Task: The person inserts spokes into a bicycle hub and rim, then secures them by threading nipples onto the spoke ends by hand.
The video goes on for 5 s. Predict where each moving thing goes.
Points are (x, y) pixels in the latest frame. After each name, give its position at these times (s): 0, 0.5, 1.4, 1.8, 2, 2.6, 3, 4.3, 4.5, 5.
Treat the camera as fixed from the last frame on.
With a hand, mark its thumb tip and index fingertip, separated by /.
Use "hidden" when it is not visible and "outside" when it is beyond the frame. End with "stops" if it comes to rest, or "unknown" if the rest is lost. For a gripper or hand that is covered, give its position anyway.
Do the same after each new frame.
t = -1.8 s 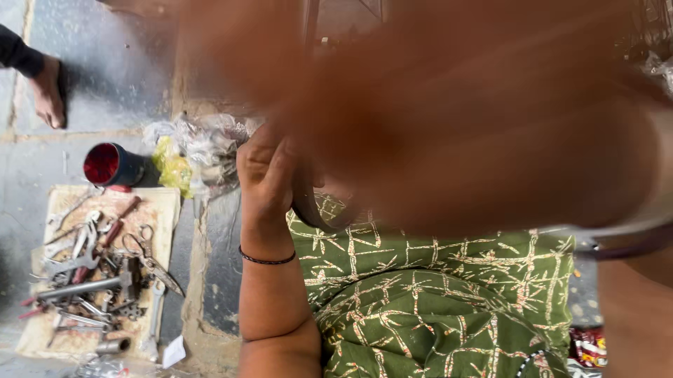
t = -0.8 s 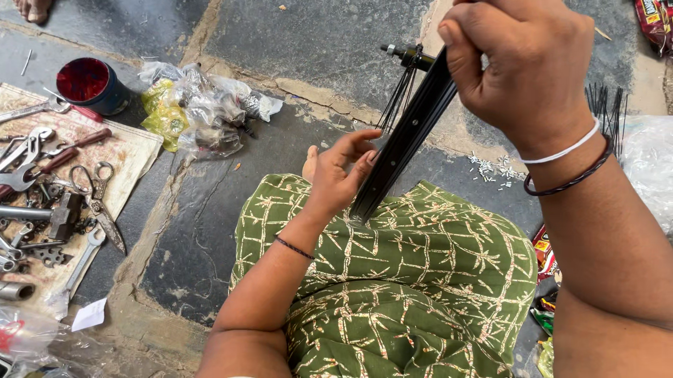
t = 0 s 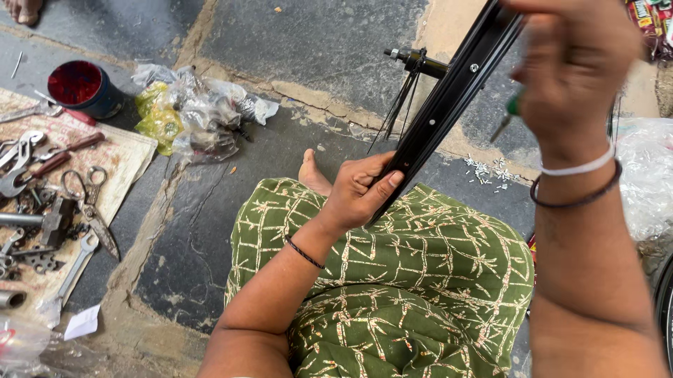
black bicycle wheel with hub and spokes: (447, 84) (439, 83) (436, 96) (395, 125) (376, 145) (376, 121) (404, 113) (498, 73) (498, 72) (501, 68)
green-handled screwdriver: (509, 113) (457, 178) (439, 179) stops
left hand: (398, 174)/(406, 152) (398, 163)/(413, 145) (322, 184)/(324, 170) (285, 213)/(277, 210) unknown
right hand: (549, 20)/(524, 20) (478, 152)/(481, 145) (447, 114)/(452, 110) (444, 110)/(442, 108) (448, 111)/(444, 108) (463, 168)/(462, 166) (460, 187)/(460, 185) (492, 126)/(470, 107) (472, 135)/(471, 117) (487, 126)/(468, 110)

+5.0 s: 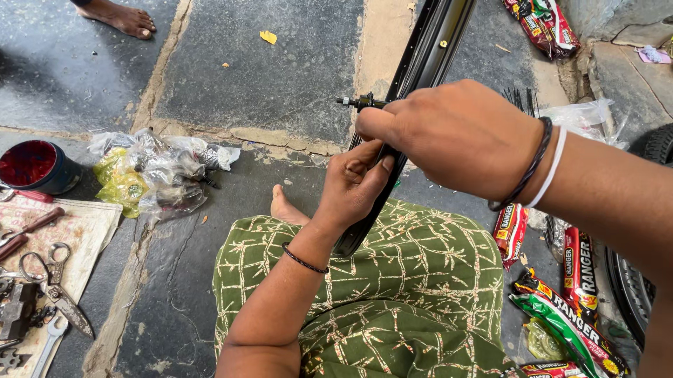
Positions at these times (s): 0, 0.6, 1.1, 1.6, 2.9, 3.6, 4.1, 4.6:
black bicycle wheel with hub and spokes: (410, 97) (403, 106) (397, 110) (393, 110) (389, 102) stops
left hand: (388, 161)/(395, 155) (378, 169)/(373, 164) (363, 177)/(365, 167) (370, 171)/(360, 149) (360, 171)/(364, 157) (363, 172)/(369, 156) (362, 170)/(369, 157) (368, 169)/(365, 156)
right hand: (405, 146)/(386, 134) (365, 174)/(372, 154) (364, 181)/(365, 159) (390, 146)/(383, 134) (367, 160)/(371, 161) (369, 162)/(374, 159) (368, 169)/(363, 149) (359, 161)/(376, 161)

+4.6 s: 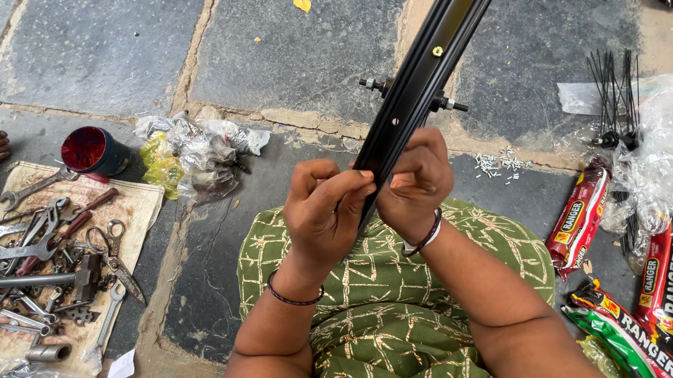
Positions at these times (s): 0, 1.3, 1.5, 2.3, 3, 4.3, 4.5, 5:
black bicycle wheel with hub and spokes: (410, 97) (439, 87) (434, 91) (424, 86) (398, 71) (421, 79) (426, 82) (428, 82)
left hand: (371, 183)/(365, 170) (352, 165)/(350, 156) (342, 170)/(342, 149) (342, 137)/(306, 81) (343, 133)/(305, 78) (342, 168)/(319, 115) (340, 163)/(316, 119) (326, 147)/(305, 100)
right hand: (366, 167)/(386, 168) (363, 169)/(358, 148) (366, 149)/(360, 134) (393, 148)/(423, 121) (341, 135)/(342, 115) (323, 121)/(331, 96) (376, 136)/(420, 115) (389, 130)/(395, 129)

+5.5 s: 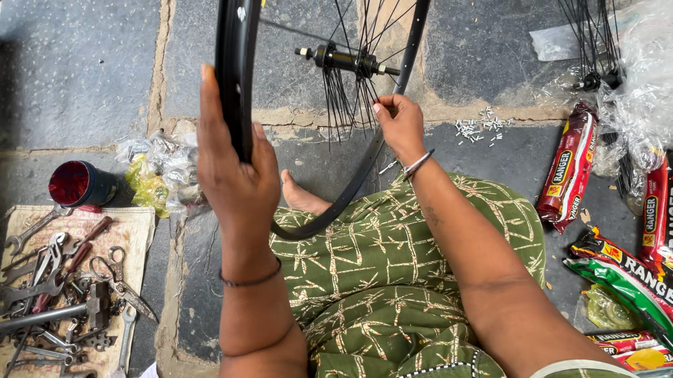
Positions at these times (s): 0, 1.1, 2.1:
black bicycle wheel with hub and spokes: (345, 61) (338, 50) (336, 46)
thin black spoke: (373, 94) (315, 92) (318, 84)
left hand: (247, 125)/(206, 85) (290, 123)/(287, 116) (296, 117)/(290, 115)
right hand: (376, 105)/(376, 103) (313, 135)/(311, 79) (343, 101)/(345, 85)

